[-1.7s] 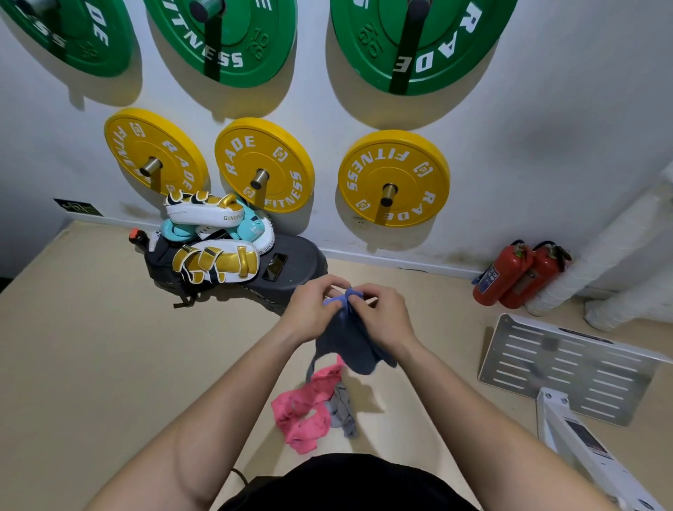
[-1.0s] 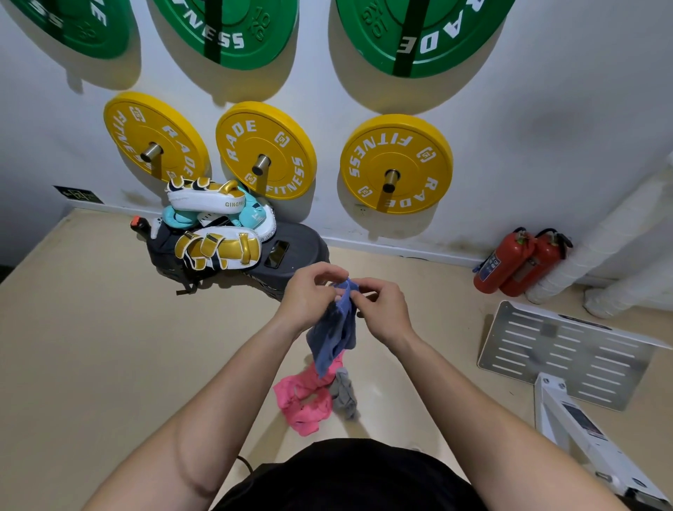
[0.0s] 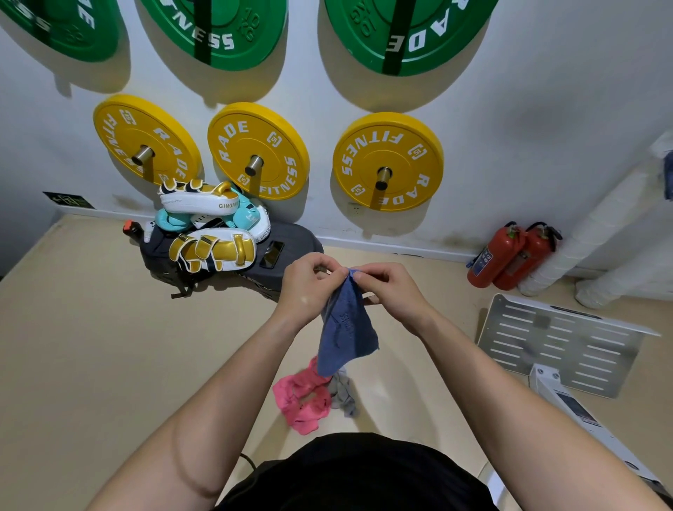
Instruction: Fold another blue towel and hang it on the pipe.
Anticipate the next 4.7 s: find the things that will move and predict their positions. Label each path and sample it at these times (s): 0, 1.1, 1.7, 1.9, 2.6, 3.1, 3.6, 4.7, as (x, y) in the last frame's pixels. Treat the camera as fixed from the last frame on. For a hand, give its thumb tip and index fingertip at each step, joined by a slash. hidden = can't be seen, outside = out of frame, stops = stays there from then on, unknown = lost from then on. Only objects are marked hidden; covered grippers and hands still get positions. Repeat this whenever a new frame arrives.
blue towel: (345, 327) (358, 282) (354, 282) (360, 282) (339, 286) (335, 287) (334, 318) (323, 321)
left hand: (345, 269)/(339, 272) (321, 292)/(322, 288) (266, 292)/(276, 286) (272, 281)/(280, 285) (260, 230)/(255, 233) (311, 270)/(308, 276) (323, 290)/(341, 279) (316, 286)/(320, 290)
right hand: (355, 277)/(344, 273) (366, 218)/(360, 224) (413, 219)/(407, 225) (420, 225)/(415, 231) (421, 230)/(416, 239) (360, 275)/(363, 278) (337, 292)/(332, 285) (328, 293)/(322, 288)

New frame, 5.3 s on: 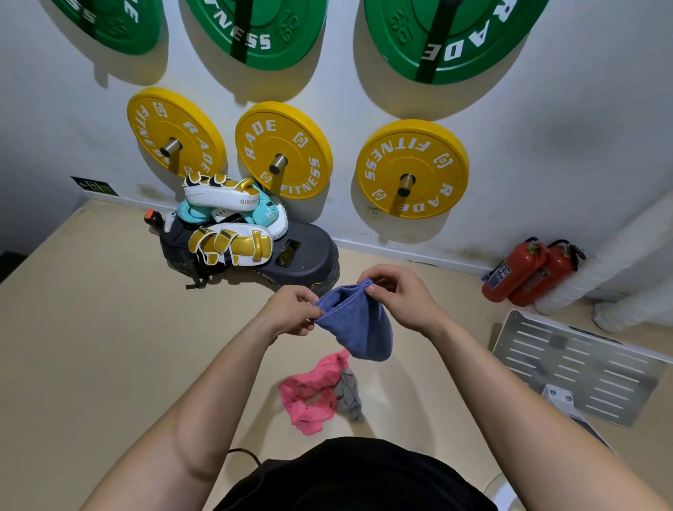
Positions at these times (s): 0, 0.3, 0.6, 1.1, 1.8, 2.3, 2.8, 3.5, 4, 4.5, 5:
blue towel: (357, 320) (342, 325) (346, 314) (347, 296) (357, 242) (344, 259) (345, 270) (349, 302) (344, 295) (340, 296) (364, 298)
left hand: (317, 316)/(318, 310) (300, 288)/(308, 288) (304, 277)/(314, 277) (333, 269)/(329, 262) (337, 306)/(331, 303) (265, 248)/(269, 243) (266, 242)/(261, 263) (340, 270)/(342, 278) (339, 263)/(343, 273) (335, 269)/(337, 274) (335, 254)/(335, 272)
right hand: (370, 288)/(358, 286) (383, 298)/(375, 298) (379, 280)/(376, 282) (393, 277)/(381, 268) (362, 170)/(355, 173) (428, 217)/(422, 220) (428, 241)/(428, 250) (354, 278)/(356, 279) (344, 295)/(325, 278) (344, 316)/(348, 287) (394, 274)/(380, 283)

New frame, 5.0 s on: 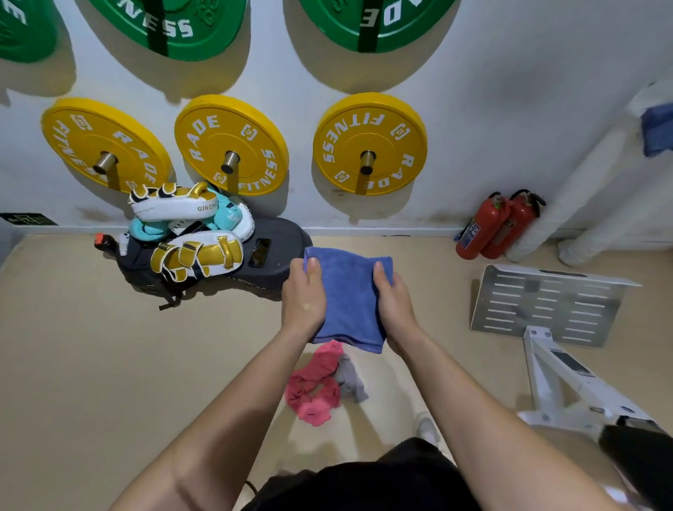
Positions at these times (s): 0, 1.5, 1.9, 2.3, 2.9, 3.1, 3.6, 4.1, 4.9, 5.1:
blue towel: (349, 297) outside outside outside outside outside outside outside stops
left hand: (310, 258)/(315, 276) outside outside outside outside outside outside outside outside outside
right hand: (375, 266)/(362, 278) outside outside outside outside outside outside outside outside outside

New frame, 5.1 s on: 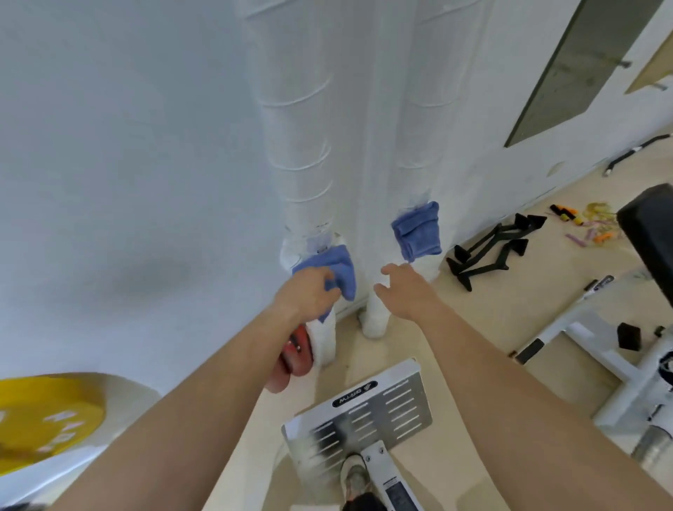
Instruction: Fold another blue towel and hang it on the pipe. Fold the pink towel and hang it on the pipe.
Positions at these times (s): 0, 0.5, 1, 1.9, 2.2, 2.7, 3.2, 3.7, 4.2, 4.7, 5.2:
left hand: (334, 291)/(332, 295) outside/(118, 507) outside outside outside outside outside unknown
right hand: (378, 284)/(385, 272) outside/(204, 477) outside outside outside outside outside unknown

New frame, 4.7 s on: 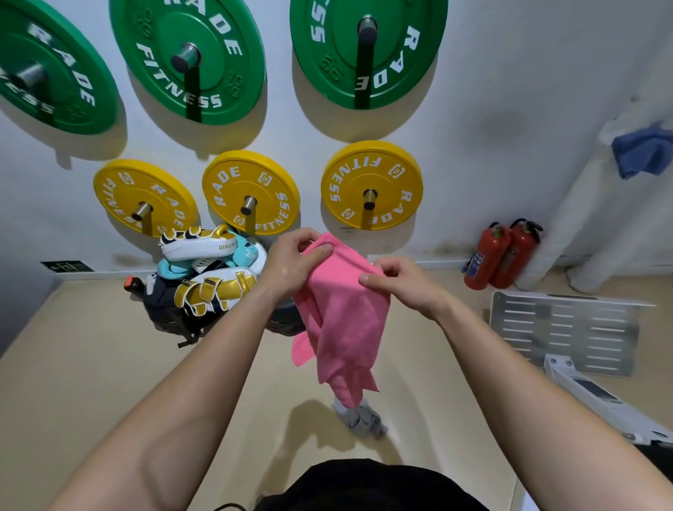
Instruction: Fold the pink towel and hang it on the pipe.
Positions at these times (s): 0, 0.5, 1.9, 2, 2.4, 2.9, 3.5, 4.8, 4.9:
pink towel: (345, 316) (338, 305) (352, 300) (357, 285) (369, 258) (351, 338) (345, 335) (344, 296) (345, 293)
left hand: (329, 247)/(329, 246) (354, 262)/(345, 255) (330, 271)/(329, 271) (327, 272)/(326, 274) (308, 272)/(302, 269) (332, 284)/(332, 294) (329, 318)/(336, 304) (303, 335)/(310, 331) (297, 341)/(303, 335)
right hand: (357, 279)/(378, 288) (350, 243)/(350, 249) (353, 248)/(351, 252) (366, 228)/(363, 231) (417, 206)/(416, 214) (374, 283)/(375, 282) (346, 307)/(341, 303) (348, 235)/(344, 236) (361, 227)/(358, 228)

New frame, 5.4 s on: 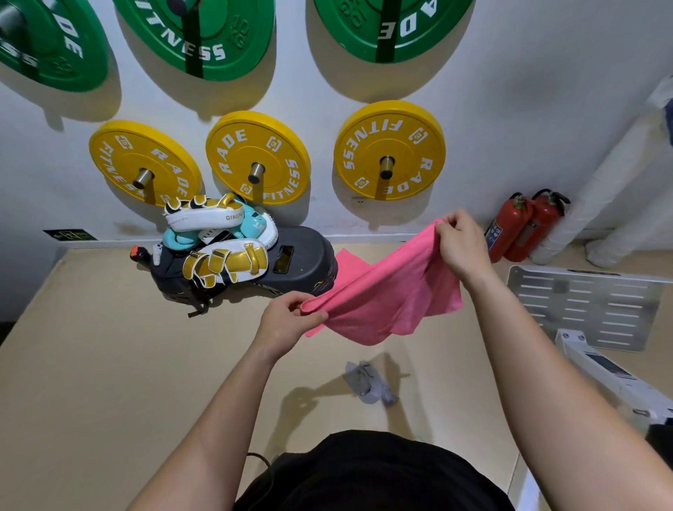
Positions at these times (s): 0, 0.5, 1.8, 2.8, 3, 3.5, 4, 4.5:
pink towel: (389, 292) (355, 303) (358, 322) (336, 325) (345, 312) (328, 311) (349, 286) (346, 243)
left hand: (323, 315)/(320, 306) (284, 255)/(284, 263) (319, 292)/(314, 289) (291, 301)/(301, 299) (309, 310)/(312, 295) (337, 277)/(330, 271) (335, 267)/(323, 254) (291, 290)/(287, 294)
right hand: (444, 222)/(439, 227) (434, 262)/(431, 263) (361, 287)/(359, 285) (358, 294)/(357, 294) (362, 283)/(362, 285) (340, 291)/(348, 285) (314, 239)/(315, 243) (388, 172)/(391, 177)

